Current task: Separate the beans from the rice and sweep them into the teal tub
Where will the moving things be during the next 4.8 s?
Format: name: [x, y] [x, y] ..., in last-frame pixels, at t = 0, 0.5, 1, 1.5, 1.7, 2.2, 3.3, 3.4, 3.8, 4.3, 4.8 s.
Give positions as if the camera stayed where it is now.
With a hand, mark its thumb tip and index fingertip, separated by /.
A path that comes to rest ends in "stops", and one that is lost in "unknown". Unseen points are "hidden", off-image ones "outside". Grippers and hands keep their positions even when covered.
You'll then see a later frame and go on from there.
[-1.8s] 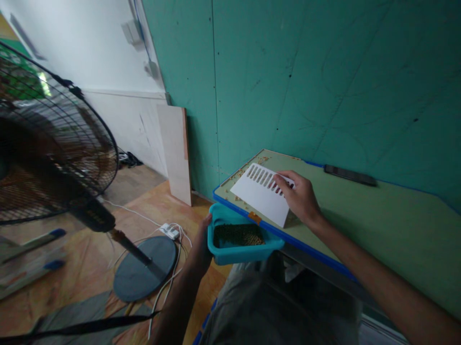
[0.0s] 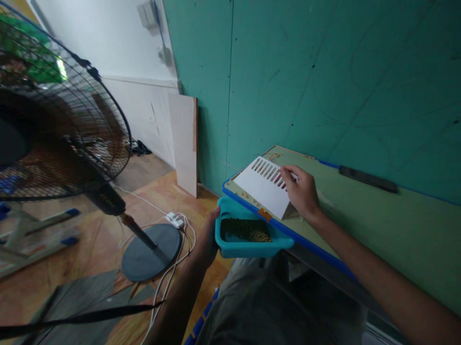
teal plastic tub: [249, 231] [243, 229] [224, 222] [221, 218] [221, 219] [228, 225] [244, 235] [243, 233] [247, 236] stops
white slotted scraper: [264, 186] [261, 186] [258, 185] [255, 186] [254, 187] [253, 187] [270, 187] [277, 187] [297, 185] [310, 182] [319, 176]
left hand: [221, 206]/[233, 205] [216, 205]/[228, 204] [196, 200]/[206, 206] [194, 199]/[202, 205] [195, 199]/[203, 206] [201, 201]/[208, 208] [220, 208]/[220, 209] [220, 211]/[218, 208] [222, 210]/[221, 209] [222, 208]/[225, 211] [226, 211]/[227, 212]
right hand: [282, 168]/[278, 171] [278, 167]/[274, 171] [274, 167]/[271, 170] [270, 168]/[267, 171] [269, 168]/[266, 172] [268, 168]/[264, 171] [285, 170]/[278, 168] [293, 171]/[286, 168] [314, 171]/[307, 168] [327, 167]/[320, 166] [343, 164]/[339, 164]

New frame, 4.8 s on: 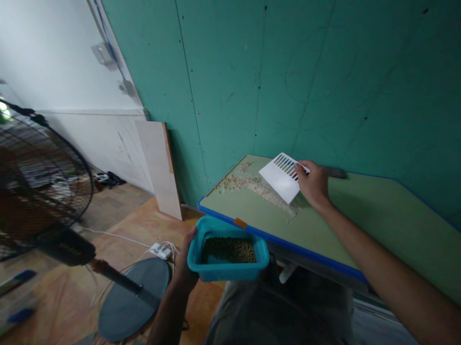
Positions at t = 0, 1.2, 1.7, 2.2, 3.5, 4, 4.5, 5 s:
white slotted scraper: [282, 177] [268, 183] [259, 182] [268, 181] [261, 187] [261, 188] [257, 193] [257, 193]
right hand: [296, 164]/[295, 164] [280, 169]/[277, 169] [273, 169]/[269, 168] [280, 167]/[276, 167] [273, 172]/[270, 173] [271, 172]/[269, 172] [267, 175]/[264, 175] [266, 176]/[264, 174]

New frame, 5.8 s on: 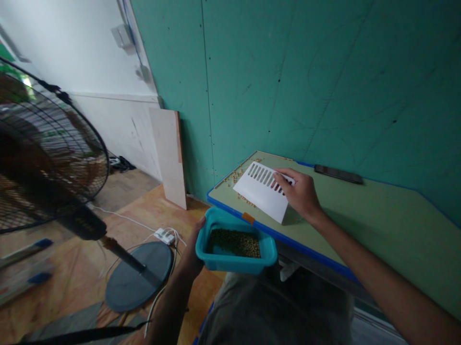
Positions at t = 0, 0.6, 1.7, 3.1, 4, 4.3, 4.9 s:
white slotted scraper: [263, 191] [260, 193] [257, 193] [257, 193] [256, 194] [255, 194] [252, 195]
right hand: [275, 174]/[272, 172] [272, 175]/[268, 174] [270, 176]/[267, 174] [269, 176]/[266, 175] [268, 177]/[265, 176] stops

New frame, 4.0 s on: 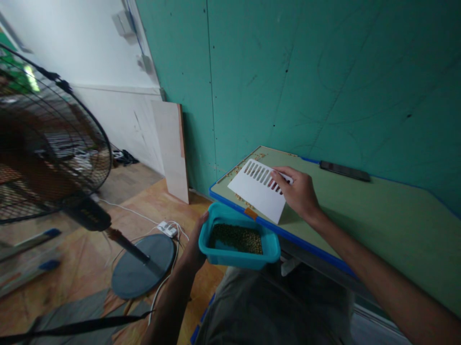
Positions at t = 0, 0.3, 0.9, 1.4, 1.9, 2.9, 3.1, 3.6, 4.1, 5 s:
white slotted scraper: [259, 190] [258, 190] [256, 191] [252, 193] [258, 188] [257, 192] [255, 193] [254, 194] [271, 186] [299, 181]
right hand: [272, 173]/[269, 171] [271, 173]/[268, 172] [269, 174]/[266, 172] [266, 175]/[262, 174] [271, 171]/[268, 170] [270, 174]/[267, 173] [268, 175]/[265, 174] [268, 175]/[264, 174] [284, 171]/[280, 168] [311, 163]/[305, 163]

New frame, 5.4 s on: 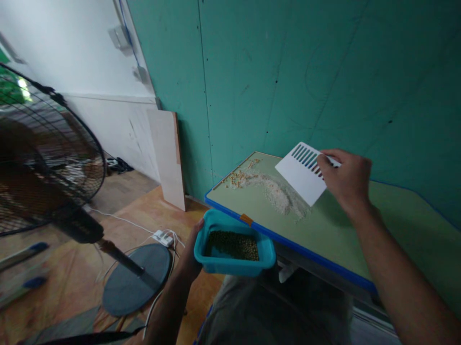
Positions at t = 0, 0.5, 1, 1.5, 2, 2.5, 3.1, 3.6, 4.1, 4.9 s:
teal plastic tub: [234, 244] [235, 244] [236, 245] [232, 242] [234, 243] [233, 242] [232, 241] [233, 240] [225, 237] [218, 235]
white slotted scraper: [305, 172] [287, 158] [283, 155] [280, 152] [268, 153] [264, 156] [263, 156] [263, 158] [259, 161] [255, 165]
left hand: [206, 220]/[212, 222] [204, 220]/[213, 222] [206, 221]/[211, 222] [202, 219]/[209, 218] [204, 217]/[218, 217] [203, 218]/[216, 219] [202, 218]/[216, 217] [203, 218]/[216, 218] [195, 217]/[207, 217] [188, 217]/[202, 214]
right hand: [320, 156]/[316, 154] [305, 147]/[301, 148] unknown

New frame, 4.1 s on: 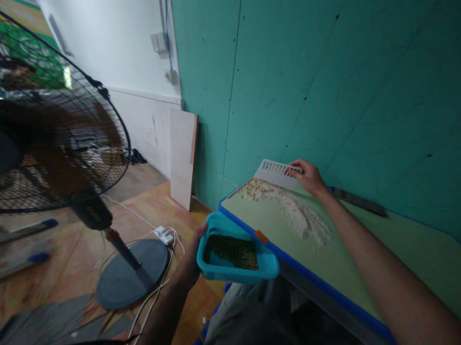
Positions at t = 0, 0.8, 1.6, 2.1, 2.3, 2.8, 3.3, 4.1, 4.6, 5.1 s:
teal plastic tub: [236, 250] [229, 247] [227, 247] [220, 245] [210, 240] [214, 235] stops
white slotted scraper: [277, 174] [273, 178] [269, 180] [272, 185] [272, 186] [271, 188] [270, 190] [262, 195] [264, 189] [265, 190]
left hand: [208, 224]/[218, 225] [201, 223]/[213, 221] [199, 223]/[213, 221] [193, 220]/[205, 221] [185, 218]/[194, 221] [185, 217]/[199, 215] [183, 217]/[199, 215] [187, 218]/[202, 213] stops
right hand: [287, 170]/[289, 168] [283, 172]/[284, 170] [278, 169]/[275, 165] [283, 175]/[283, 171] [282, 176]/[283, 173] [281, 177]/[280, 173] [279, 179]/[279, 175] [272, 182]/[270, 178] [275, 177]/[274, 174] [276, 179]/[275, 175]

